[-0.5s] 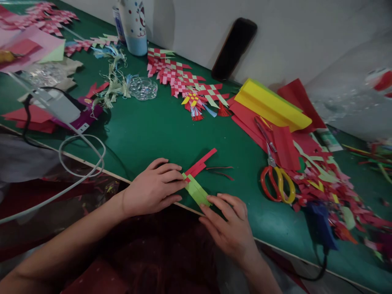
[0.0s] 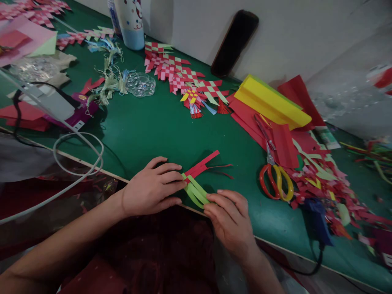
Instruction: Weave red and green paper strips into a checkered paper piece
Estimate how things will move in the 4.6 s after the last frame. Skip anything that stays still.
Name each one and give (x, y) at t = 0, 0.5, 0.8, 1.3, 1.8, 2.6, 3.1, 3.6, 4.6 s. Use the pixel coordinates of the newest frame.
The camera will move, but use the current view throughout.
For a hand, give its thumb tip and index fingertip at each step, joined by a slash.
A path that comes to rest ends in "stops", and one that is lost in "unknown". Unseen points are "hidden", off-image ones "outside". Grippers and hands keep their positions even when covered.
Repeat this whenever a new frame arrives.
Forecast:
folded red paper strip: (219, 170) (219, 170) (219, 170) (219, 170) (221, 168) (205, 184) (181, 198) (185, 190) (197, 178)
left hand: (182, 199)/(188, 186) (189, 191)/(188, 185) (186, 186)/(188, 186) (187, 187)/(188, 187) (187, 186)/(186, 187) (188, 188)/(187, 186) (183, 192)/(184, 186) (187, 215)/(186, 183) (188, 192)/(185, 186)
right hand: (209, 206)/(205, 208) (209, 188)/(204, 189) (221, 192)/(218, 189) (207, 206)/(202, 207) (224, 181)/(221, 179) (214, 197)/(204, 191) (189, 185)/(179, 177) (194, 177)/(189, 171) (205, 175)/(207, 171)

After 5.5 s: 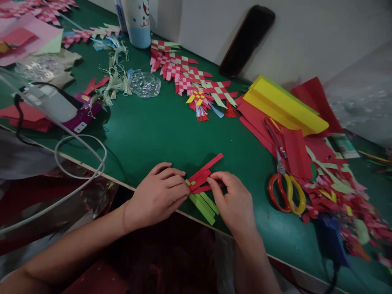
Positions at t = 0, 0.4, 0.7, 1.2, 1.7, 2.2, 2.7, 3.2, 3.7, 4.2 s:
folded red paper strip: (201, 187) (201, 186) (202, 185) (202, 185) (200, 187) (201, 192) (189, 213) stops
left hand: (187, 194)/(187, 195) (187, 197)/(189, 194) (187, 194)/(188, 194) (188, 197)/(192, 194) (185, 205)/(191, 199) (193, 196)/(196, 190) (190, 197)/(195, 197) stops
right hand: (210, 178)/(209, 179) (211, 181)/(210, 183) (214, 180)/(213, 174) (216, 179)/(212, 174) (210, 182)/(210, 184) (213, 202)/(208, 203) (220, 207)/(217, 208) (210, 207)/(208, 207) (210, 207)/(207, 212) (210, 209)/(205, 206)

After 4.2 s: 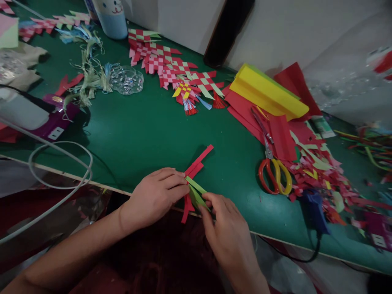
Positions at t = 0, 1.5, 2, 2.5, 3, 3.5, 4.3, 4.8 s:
folded red paper strip: (187, 208) hidden (200, 191) (199, 189) (187, 209) (186, 206) (203, 192) (201, 190)
right hand: (205, 202)/(201, 199) (206, 198)/(198, 194) (202, 203)/(199, 199) (201, 199)/(201, 185) (201, 186)/(199, 175) (195, 178)/(192, 177) (192, 172)/(190, 172) (192, 177)/(193, 176)

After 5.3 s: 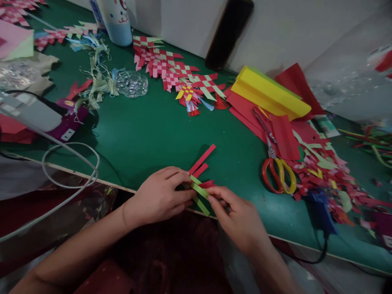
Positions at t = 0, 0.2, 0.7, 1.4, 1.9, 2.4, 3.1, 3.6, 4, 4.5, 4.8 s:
folded red paper strip: (206, 185) (206, 180) (207, 181) (209, 183) (207, 179) (207, 177) stops
left hand: (190, 200)/(196, 193) (191, 200)/(193, 192) (192, 201)/(194, 194) (191, 199)/(196, 184) (192, 198)/(194, 188) (191, 191)/(197, 183) (191, 193)/(195, 191) stops
right hand: (210, 195)/(204, 193) (209, 198)/(204, 190) (217, 185)/(214, 180) (201, 182)/(200, 185) (201, 178)/(196, 177) (202, 176)/(196, 174) (204, 175)/(198, 172) (214, 172)/(212, 166) (210, 199)/(208, 194) (205, 192)/(204, 185) (204, 195)/(201, 188)

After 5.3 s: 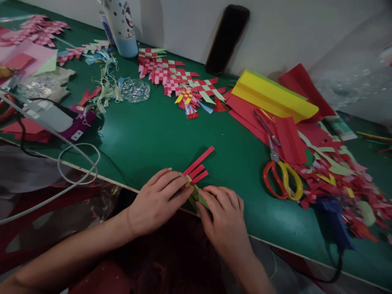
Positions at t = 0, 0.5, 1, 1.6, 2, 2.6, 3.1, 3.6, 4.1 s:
left hand: (184, 196)/(195, 188) (206, 232)/(208, 202) (205, 239)/(206, 205) (202, 235)/(207, 204) (200, 233)/(206, 204) (182, 178)/(184, 167) (188, 170)/(187, 171) stops
right hand: (200, 201)/(196, 191) (201, 172)/(197, 157) (189, 173)/(185, 155) (195, 167)/(192, 166) (198, 166)/(197, 168) (200, 164)/(198, 167) (202, 164)/(200, 165) (227, 165)/(229, 154) (203, 169)/(202, 163)

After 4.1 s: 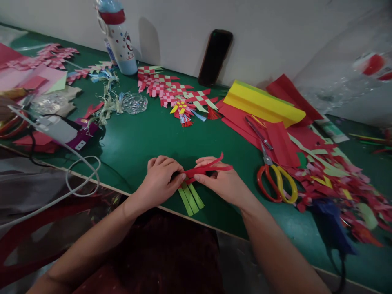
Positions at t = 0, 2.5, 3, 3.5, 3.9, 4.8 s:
blue hot glue gun: (333, 225) outside outside (351, 258) (323, 238) (323, 238)
right hand: (196, 174)/(195, 168) outside outside/(385, 283) (343, 270)/(361, 274) (273, 225)/(276, 209) (190, 202)/(184, 193)

